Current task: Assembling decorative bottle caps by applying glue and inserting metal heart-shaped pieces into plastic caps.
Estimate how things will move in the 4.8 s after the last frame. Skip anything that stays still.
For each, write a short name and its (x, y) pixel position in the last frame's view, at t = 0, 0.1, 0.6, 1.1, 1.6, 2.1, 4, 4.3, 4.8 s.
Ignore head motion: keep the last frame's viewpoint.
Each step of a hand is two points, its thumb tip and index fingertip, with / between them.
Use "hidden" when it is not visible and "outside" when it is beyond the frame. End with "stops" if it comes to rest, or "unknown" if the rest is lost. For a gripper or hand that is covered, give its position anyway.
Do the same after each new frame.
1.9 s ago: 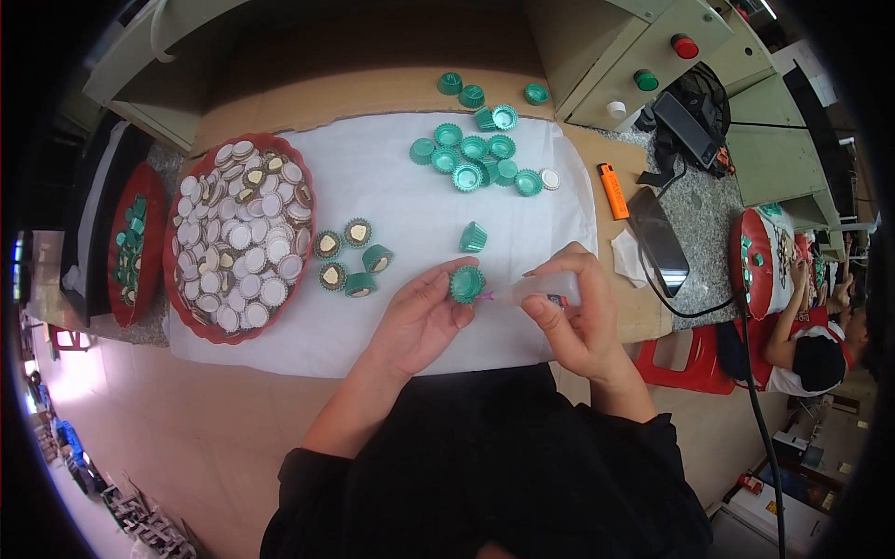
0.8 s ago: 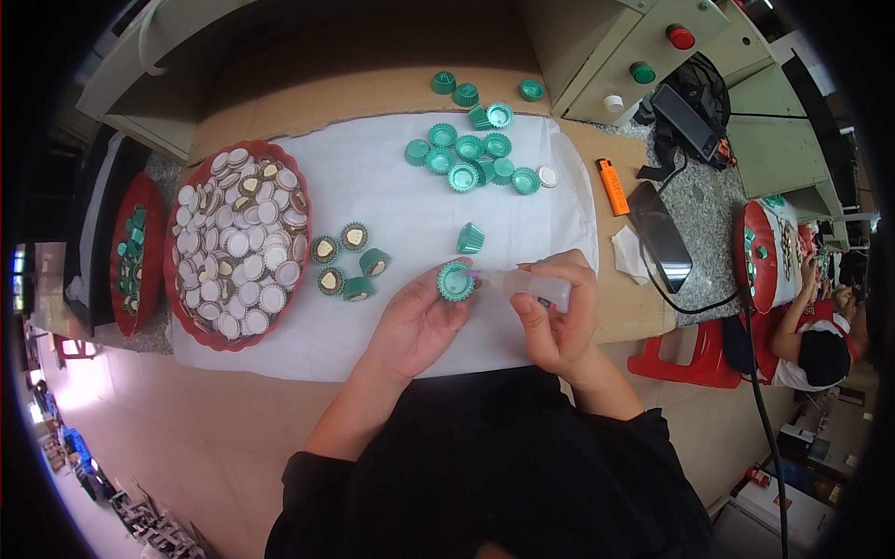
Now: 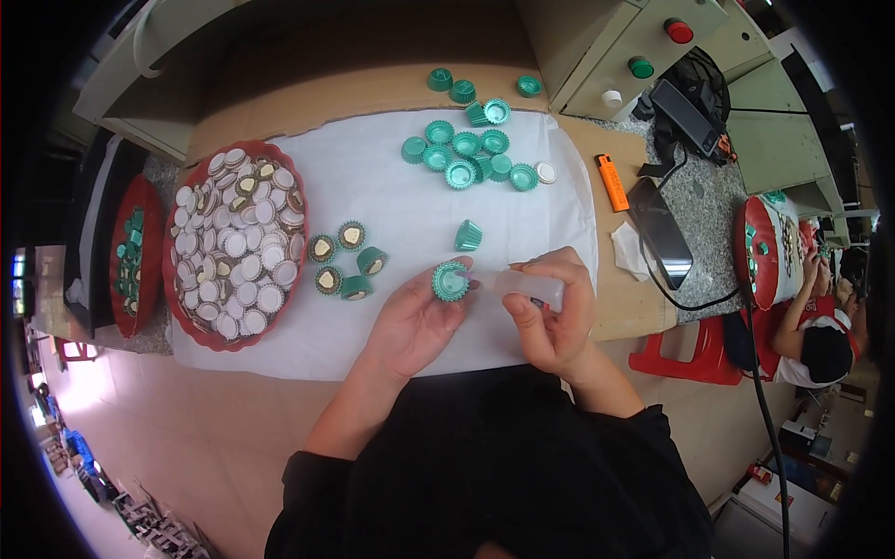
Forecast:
clear glue bottle with purple nozzle: (527, 288) (529, 290) (537, 288) (535, 282) (534, 247) (577, 173) (545, 290) (544, 299) (548, 308)
green fluted plastic cap: (450, 281) (449, 280) (450, 272) (454, 271) (427, 279) (455, 282) (470, 287) (479, 291) (484, 294)
round insert with gold heart: (545, 173) (545, 173) (545, 173) (545, 173) (545, 173) (543, 171) (505, 284) (503, 291) (503, 297)
left hand: (428, 277)/(463, 264) (428, 277)/(463, 263) (427, 276)/(456, 255) (430, 277)/(458, 256) (408, 284)/(430, 260) (431, 285)/(454, 263) (444, 288)/(466, 266) (463, 294)/(478, 267) (473, 304)/(484, 273)
right hand: (505, 301)/(529, 268) (508, 301)/(534, 270) (518, 299)/(548, 268) (518, 295)/(545, 267) (522, 274)/(533, 243) (557, 185)/(565, 170) (505, 308)/(510, 268) (504, 314)/(512, 277) (505, 318)/(516, 281)

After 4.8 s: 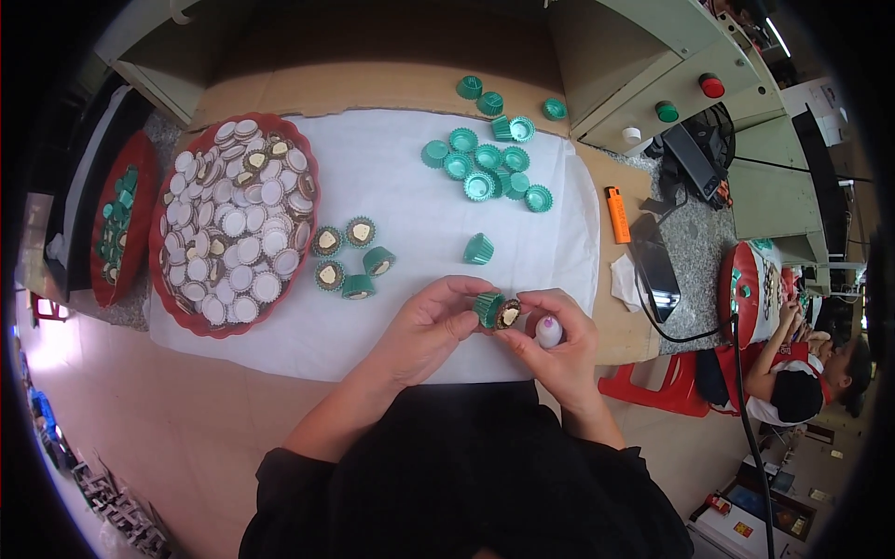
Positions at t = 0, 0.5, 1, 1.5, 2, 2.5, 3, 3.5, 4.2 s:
clear glue bottle with purple nozzle: (548, 330) (539, 332) (534, 331) (534, 333) (525, 333) (517, 335) (524, 335) (524, 337) (539, 310)
round insert with gold heart: (509, 314) (500, 317) (497, 317) (495, 316) (492, 313) (483, 311) (489, 308) stops
right hand: (505, 335)/(520, 300) (498, 338)/(512, 305) (497, 338)/(513, 307) (493, 337)/(510, 305) (493, 331)/(507, 304) (493, 332)/(501, 304) (501, 333)/(507, 302) (502, 333)/(505, 303) (505, 311)/(504, 302)

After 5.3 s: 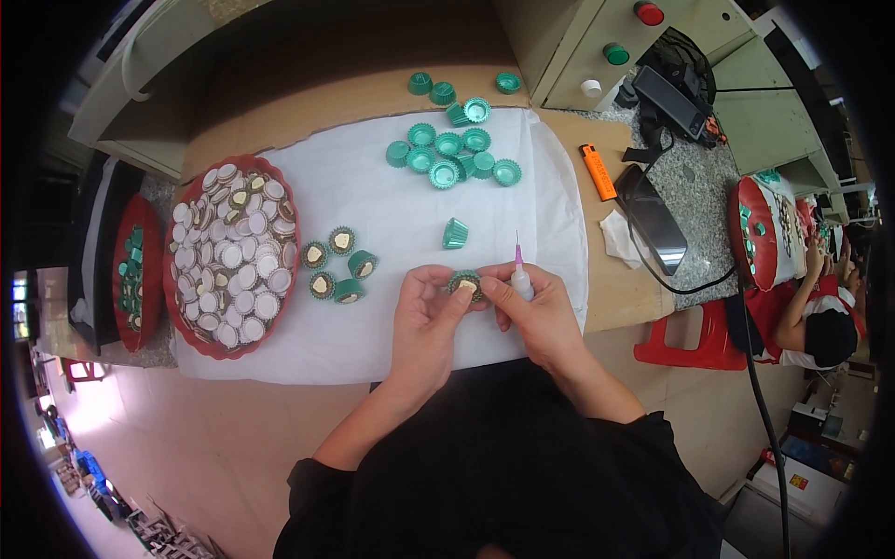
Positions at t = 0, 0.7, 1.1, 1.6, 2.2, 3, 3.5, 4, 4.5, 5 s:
clear glue bottle with purple nozzle: (522, 281) (516, 283) (512, 283) (527, 282) (520, 264) (512, 136) (489, 118) (422, 127) (483, 78) (352, 158)
green fluted plastic cap: (466, 285) (466, 291) (459, 288) (442, 287) (346, 295) stops
round insert with gold heart: (466, 288) (466, 294) (460, 293) (446, 289) (407, 292) (349, 296) stops
green fluted plastic cap: (454, 233) (454, 233) (454, 233) (454, 233) (454, 233) (454, 233) (454, 224) (417, 238) stops
cluster of empty green caps: (453, 151) (453, 151) (453, 151) (453, 151) (453, 151) (450, 149) (446, 146) (393, 161) (395, 152) (395, 152)
left hand: (464, 290)/(455, 260) (463, 295)/(465, 273) (467, 300)/(463, 269) (448, 295)/(437, 268) (340, 262)/(321, 233) (306, 327)/(285, 307) (457, 261)/(462, 230) (416, 285)/(432, 258) (214, 367)/(215, 364) (199, 324)/(206, 305)
right hand: (487, 286)/(482, 280) (484, 292)/(480, 287) (482, 293)/(477, 290) (496, 291)/(492, 288) (493, 278)/(488, 275) (510, 152)/(515, 120) (491, 135)/(501, 103) (423, 139)/(428, 105) (489, 98)/(492, 97) (332, 178)/(339, 181)

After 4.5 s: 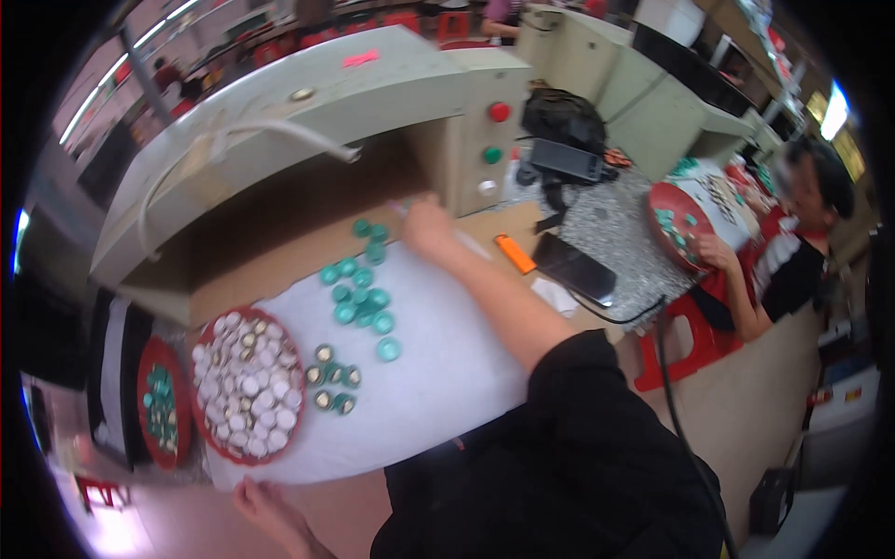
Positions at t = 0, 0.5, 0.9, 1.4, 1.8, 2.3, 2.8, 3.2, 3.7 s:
clear glue bottle with purple nozzle: (401, 211) (320, 305) (276, 339) (382, 319) (553, 287) (564, 267) (577, 277) (604, 271) (597, 276)
red tray of white and gold inserts: (248, 386) (245, 391) (241, 396) (297, 373) (453, 310) (465, 283) (473, 277) stops
handful of green caps with gold hearts: (333, 379) (333, 379) (333, 379) (333, 379) (333, 379) (326, 374) (335, 380) (212, 378) hidden
left hand: (245, 484)/(245, 483) (226, 450)/(228, 436) (231, 461)/(221, 431) (253, 451)/(242, 410) (401, 356)/(393, 324) (350, 378)/(322, 355) (362, 383)/(344, 373) (230, 365)/(219, 369) (228, 326)/(220, 327)
right hand: (410, 227)/(413, 224) (309, 323)/(315, 324) (283, 362)/(285, 356) (377, 345)/(367, 324) (538, 301)/(529, 289) (553, 280)/(543, 260) (562, 283)/(558, 268) (586, 273)/(594, 254) (579, 274)/(579, 265)

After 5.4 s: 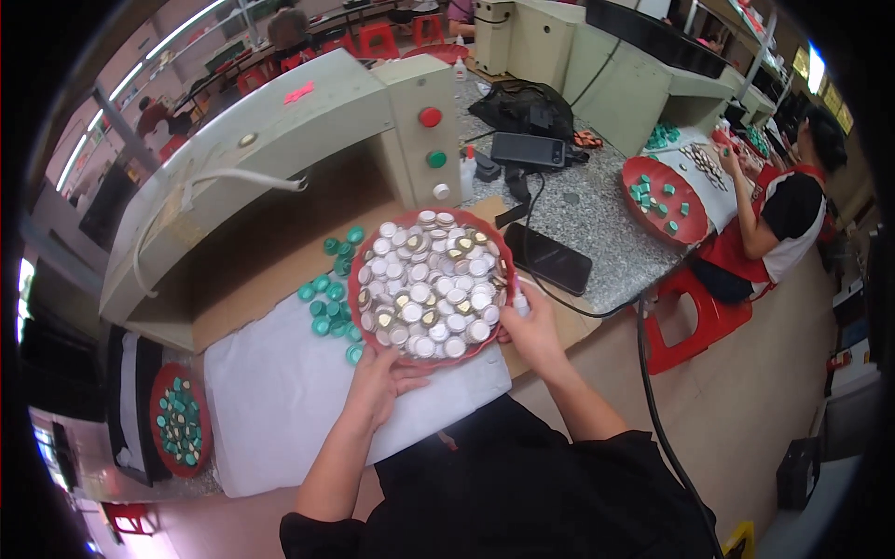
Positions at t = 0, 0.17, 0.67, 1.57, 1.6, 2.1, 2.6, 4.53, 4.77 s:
clear glue bottle with purple nozzle: (519, 300) (501, 321) (504, 327) (593, 285) (590, 285) (520, 308) (514, 311) (426, 382) (444, 374)
red tray of white and gold inserts: (431, 286) (424, 292) (429, 290) (456, 271) stops
red tray of assembled green caps: (180, 419) (180, 419) (180, 419) (180, 419) (180, 419) (179, 417) (185, 414) (233, 389) (233, 389)
left hand: (398, 350)/(401, 338) (378, 354)/(385, 336) (379, 355)/(384, 337) (305, 395)/(293, 378) (275, 402)/(257, 387) (220, 438)/(212, 432) (232, 448)/(226, 440) (225, 447)/(207, 438) (354, 385)/(330, 366)
right hand: (505, 311)/(507, 285) (488, 326)/(499, 293) (490, 332)/(504, 304) (561, 285)/(558, 272) (564, 283)/(560, 272) (502, 310)/(497, 303) (495, 312)/(490, 306) (414, 376)/(405, 372) (443, 370)/(428, 358)

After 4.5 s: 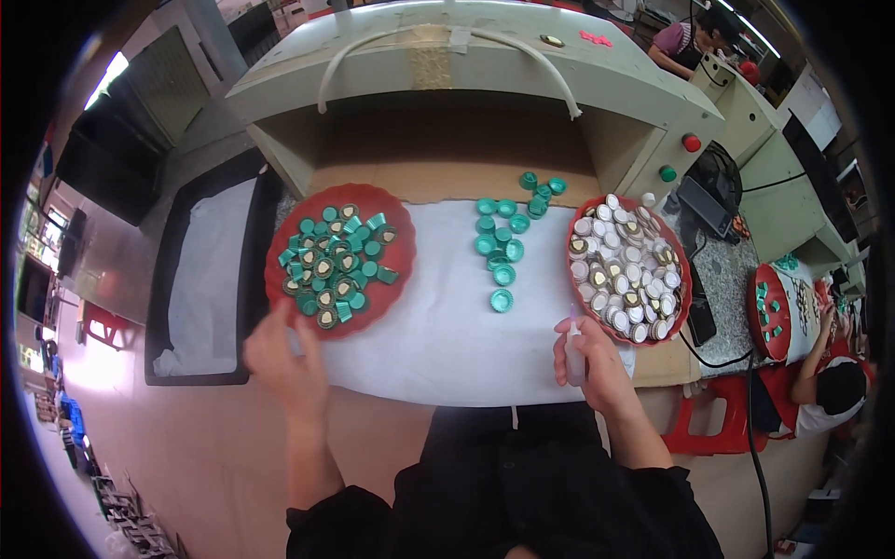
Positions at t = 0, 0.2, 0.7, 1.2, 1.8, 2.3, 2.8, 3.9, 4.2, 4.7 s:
clear glue bottle with purple nozzle: (575, 356) (596, 357) (608, 345) (627, 324) (607, 336) (599, 337) (597, 335) (603, 331) (598, 331) (591, 336)
green fluted plastic cap: (501, 300) (501, 300) (527, 322) (544, 327) (542, 327) (543, 325) (543, 325) (545, 332) (543, 331) (536, 327)
left hand: (303, 324)/(286, 305) (491, 323)/(476, 293) (533, 337)/(523, 304) (552, 339)/(550, 311) (526, 324)/(543, 312) (528, 325)/(542, 313) (530, 326)/(541, 314) (533, 328)/(548, 314) (526, 322)/(548, 316) (521, 318)/(544, 315)
right hand: (568, 345)/(556, 336) (598, 353)/(587, 336) (609, 349)/(605, 324) (629, 331)/(630, 310) (594, 347)/(612, 325) (581, 350)/(601, 327) (582, 347)/(602, 324) (594, 341)/(605, 320) (587, 340)/(599, 321) (573, 347)/(595, 325)

